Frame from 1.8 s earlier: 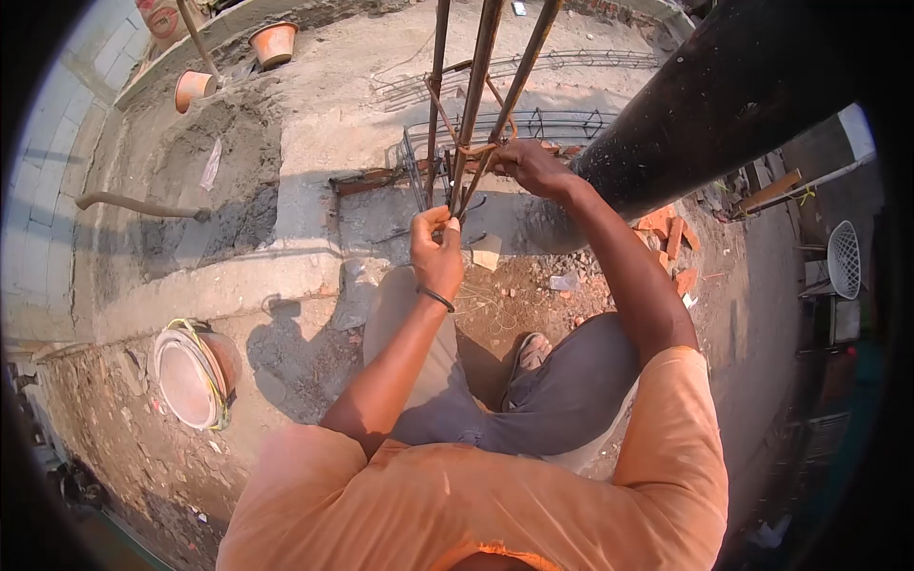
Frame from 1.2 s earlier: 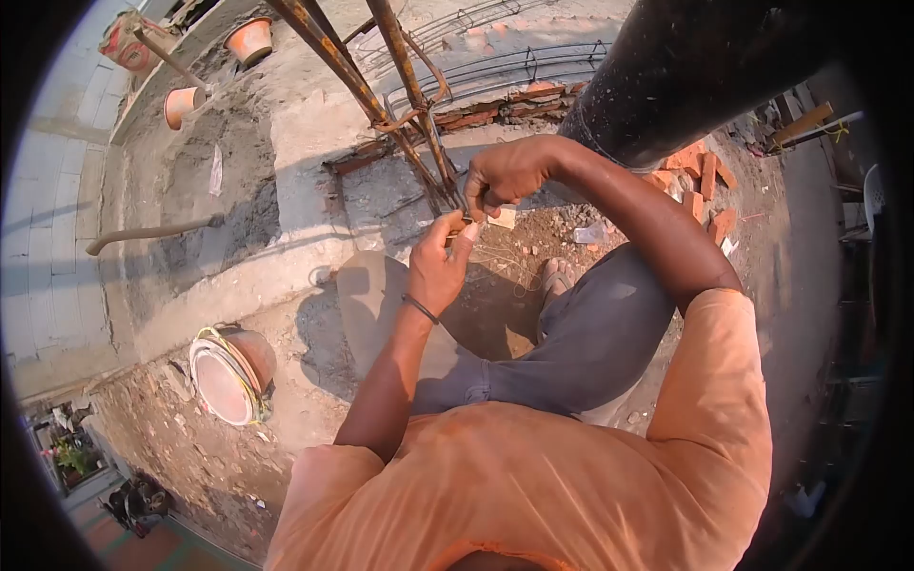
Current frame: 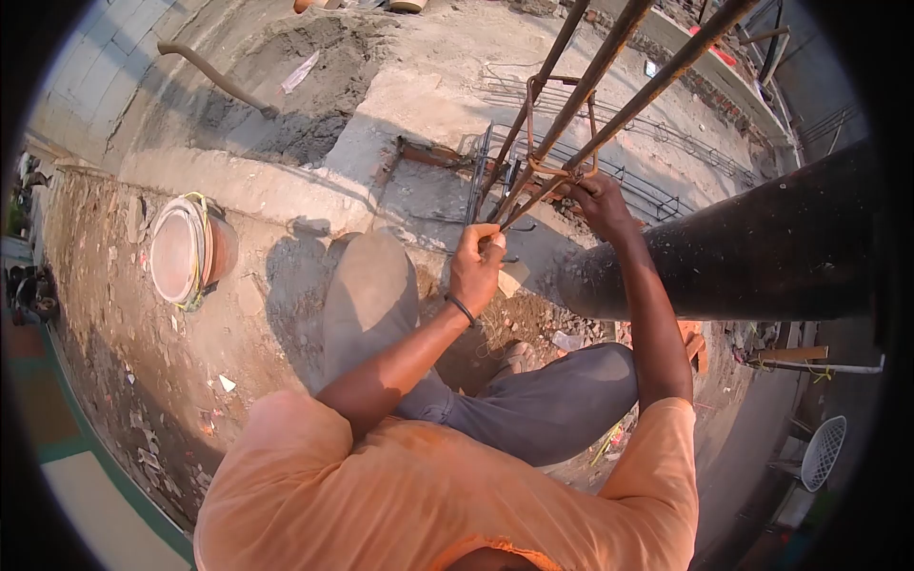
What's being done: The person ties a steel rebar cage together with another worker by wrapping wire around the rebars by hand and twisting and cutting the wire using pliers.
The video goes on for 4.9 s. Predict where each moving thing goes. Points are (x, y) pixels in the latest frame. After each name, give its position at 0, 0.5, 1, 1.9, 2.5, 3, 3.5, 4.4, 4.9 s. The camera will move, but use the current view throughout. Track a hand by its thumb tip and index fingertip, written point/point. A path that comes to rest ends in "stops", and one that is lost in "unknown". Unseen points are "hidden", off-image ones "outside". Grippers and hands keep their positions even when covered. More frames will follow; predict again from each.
thin tie wire: (517, 223) (524, 218) (530, 216) (522, 240) (529, 244) (526, 255) (519, 235) (515, 228) (511, 239)
left hand: (500, 238)/(496, 229) (499, 222)/(510, 230) (510, 224)/(515, 241) (509, 228)/(509, 244) (518, 247)/(517, 264) (526, 243)/(532, 259) (519, 249)/(519, 258) (508, 249)/(508, 225) (510, 250)/(509, 252)
right hand: (569, 190)/(562, 183) (551, 195)/(543, 190) (555, 208)/(551, 202) (537, 256)/(535, 250) (553, 213)/(550, 205) (526, 271)/(528, 262) (518, 232)/(528, 232) (531, 224)/(524, 210) (522, 240)/(529, 237)

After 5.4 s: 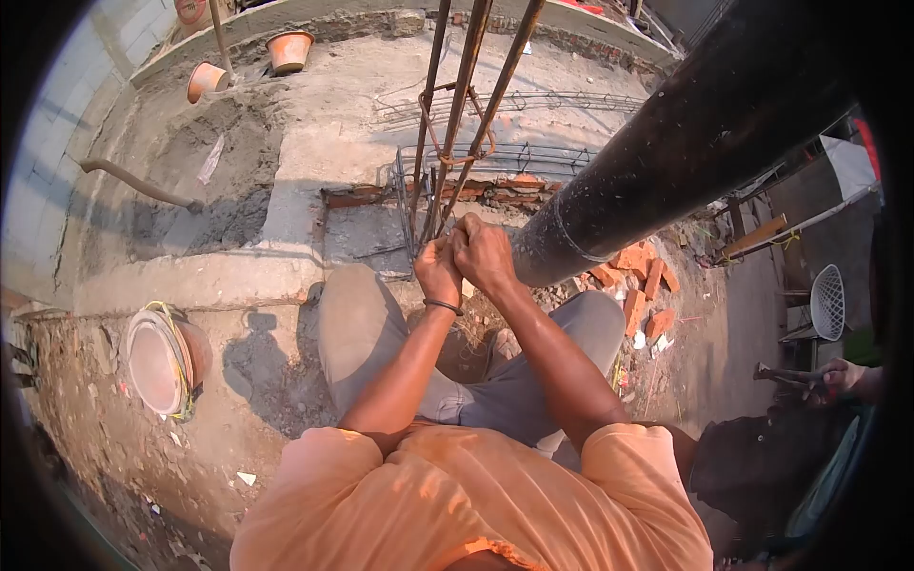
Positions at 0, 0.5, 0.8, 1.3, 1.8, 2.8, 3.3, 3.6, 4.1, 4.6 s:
steel pincer pliers: (788, 378) (788, 378) (788, 378) (788, 378) (722, 338) (480, 295) stops
left hand: (449, 238)/(452, 239) (445, 231)/(453, 229) (446, 214)/(450, 217) (446, 218)/(450, 222) (446, 223)/(449, 225) (451, 222)/(457, 228) (447, 226)/(453, 229) (446, 229)/(453, 231) (453, 228)/(461, 227) (455, 229)/(458, 235)
right hand: (457, 233)/(464, 232) (463, 242)/(466, 241) (456, 240)/(454, 239) (723, 377)/(734, 407) (714, 324)/(733, 326) (472, 222)/(465, 228) (469, 203)/(466, 201) (467, 203)/(469, 203) (473, 222)/(472, 227) (483, 231)/(483, 230)

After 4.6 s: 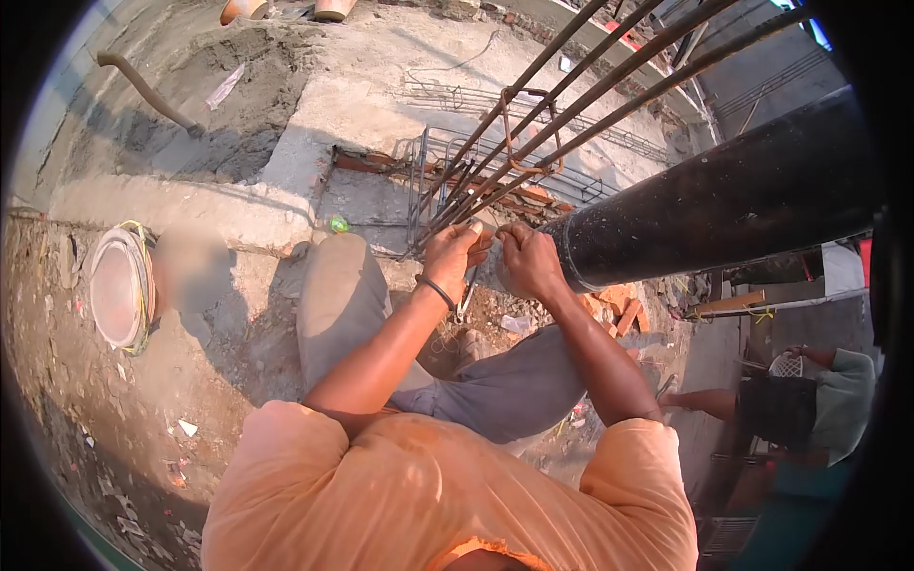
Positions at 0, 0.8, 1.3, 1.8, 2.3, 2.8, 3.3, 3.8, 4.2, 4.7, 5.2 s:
thin tie wire: (490, 231) (492, 231) (475, 247) (478, 249) (478, 223) (470, 225) (471, 228) (457, 232) (468, 230) (453, 227) (461, 236)
left hand: (479, 225)/(480, 231) (471, 217)/(475, 220) (471, 221)/(482, 228) (468, 222)/(475, 228) (475, 218)/(470, 226) (475, 234)/(470, 230) (469, 241)/(467, 236) (462, 236)/(465, 239) (474, 232)/(474, 236) (457, 216)/(451, 206) (465, 210)/(465, 200)
right hand: (506, 235)/(505, 234) (512, 247)/(509, 247) (476, 263)/(463, 262) (479, 263)/(473, 265) (481, 213)/(484, 223) (477, 221)/(479, 228) (478, 221)/(486, 219) (479, 228)/(486, 223) (477, 235)/(486, 233) (481, 217)/(474, 223) (493, 253)/(485, 251)

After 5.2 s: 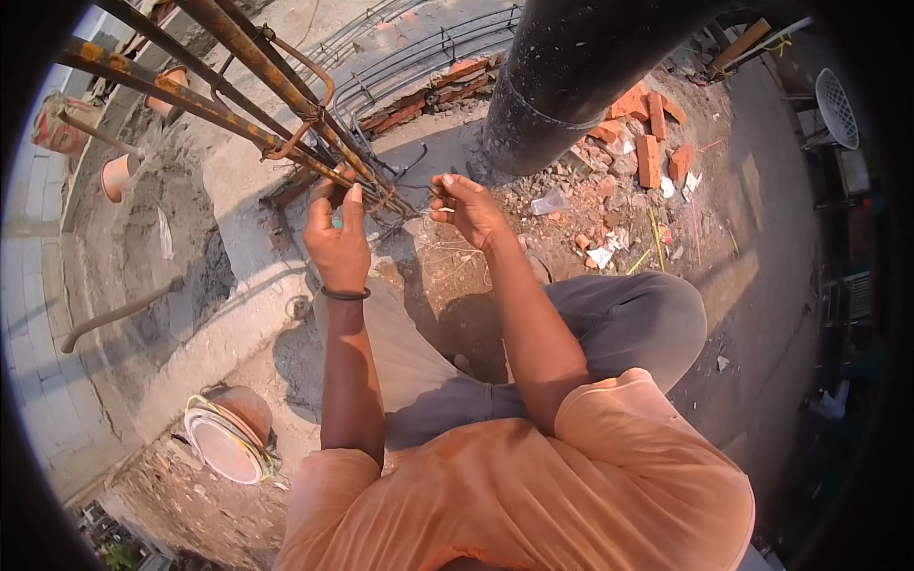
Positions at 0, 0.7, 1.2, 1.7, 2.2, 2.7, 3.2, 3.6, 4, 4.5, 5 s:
steel pincer pliers: hidden hidden (490, 241) (500, 240) (456, 203) (442, 250) (426, 230) (439, 183) (426, 238) (434, 215) (445, 251)
thin tie wire: (407, 186) (404, 200) (404, 200) (404, 200) (397, 176) (398, 196) (375, 192) stops
left hand: (354, 189)/(348, 178) (451, 250)/(449, 239) (495, 251)/(504, 250) (503, 229)/(483, 219) (388, 204)/(394, 191) (403, 229)/(423, 201) (399, 217)/(418, 206) (408, 170)/(424, 168) (385, 237)/(423, 225) (402, 163)/(418, 183) (407, 178)/(427, 190)
right hand: (446, 178)/(438, 183) (479, 223)/(484, 223) (557, 230)/(543, 164) (486, 349)/(512, 234) (507, 255)/(487, 222) (495, 308)/(456, 253) (470, 284)/(438, 239) (507, 205)/(491, 150) (455, 292)/(451, 286) (486, 256)/(485, 203) (468, 261)/(461, 283)

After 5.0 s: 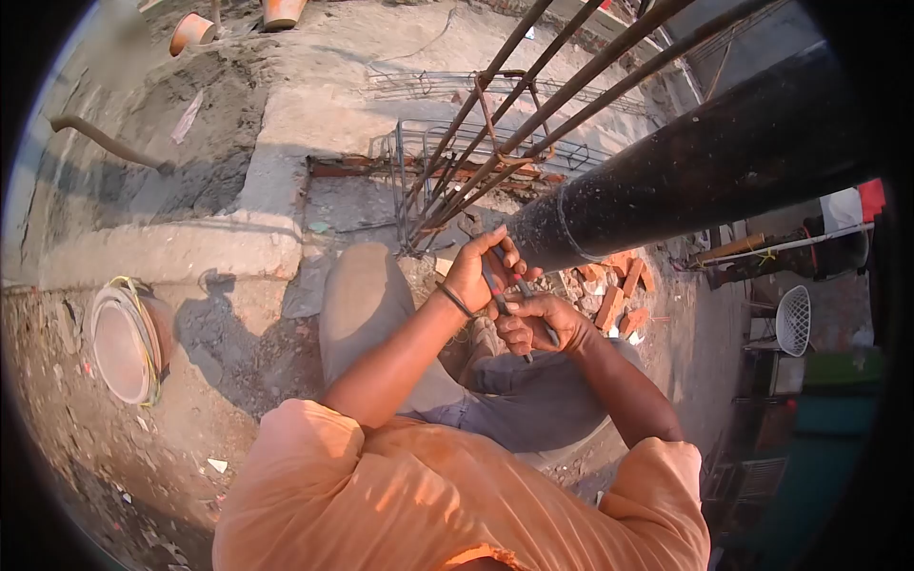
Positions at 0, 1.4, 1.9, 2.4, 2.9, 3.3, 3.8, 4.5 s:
steel pincer pliers: (501, 285) (477, 255) (467, 241) (472, 281) (470, 274) (473, 262) (470, 280) (499, 236)
left hand: (501, 225)/(507, 241) (497, 247)/(492, 247) (479, 236)/(479, 241) (487, 231)/(489, 246) (482, 235)/(483, 244) (477, 240)/(477, 244) (492, 237)/(485, 255) (509, 236)/(519, 245)
right hand: (516, 300)/(499, 313) (479, 290)/(486, 265) (448, 272)/(462, 251) (461, 304)/(449, 307) (462, 313)/(487, 282) (465, 286)/(471, 279) (456, 294)/(445, 308) (531, 256)/(533, 235)

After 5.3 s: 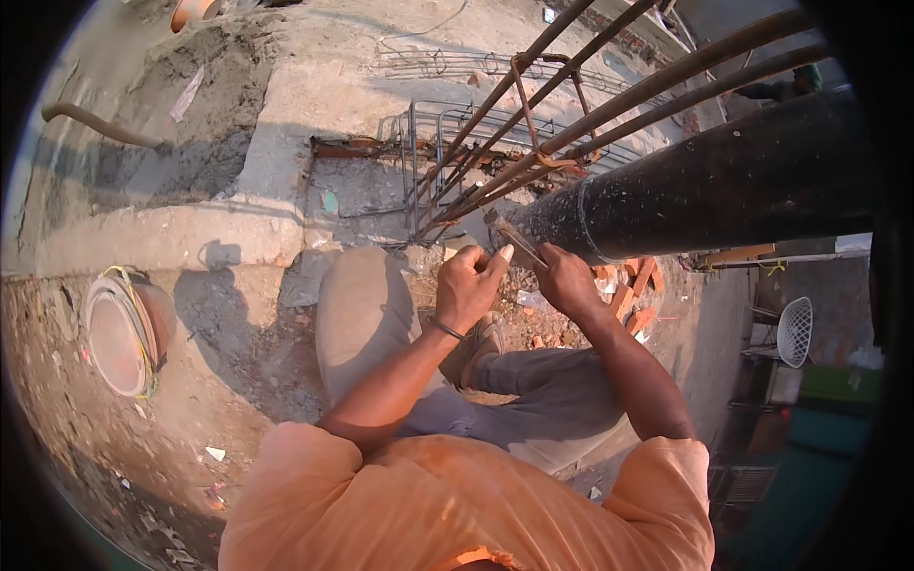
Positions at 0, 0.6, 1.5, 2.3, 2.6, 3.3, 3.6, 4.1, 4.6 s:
steel pincer pliers: (520, 241) (535, 250) (517, 286) (493, 293) (504, 281) (479, 311) (484, 268) (454, 273) (447, 297)
left hand: (522, 263)/(498, 259) (530, 217)/(539, 232) (519, 225)/(522, 252) (495, 246)/(505, 259) (517, 241)/(510, 254) (495, 274)/(481, 266) (490, 189)/(474, 165) (503, 193)/(495, 180) (455, 279)/(449, 269)
right hand: (539, 266)/(538, 257) (567, 281)/(573, 252) (528, 311)/(510, 331) (494, 322)/(465, 341) (496, 316)/(512, 304) (471, 325)/(449, 335) (459, 290)/(454, 296) (444, 282)/(426, 286) (436, 332)/(431, 347)

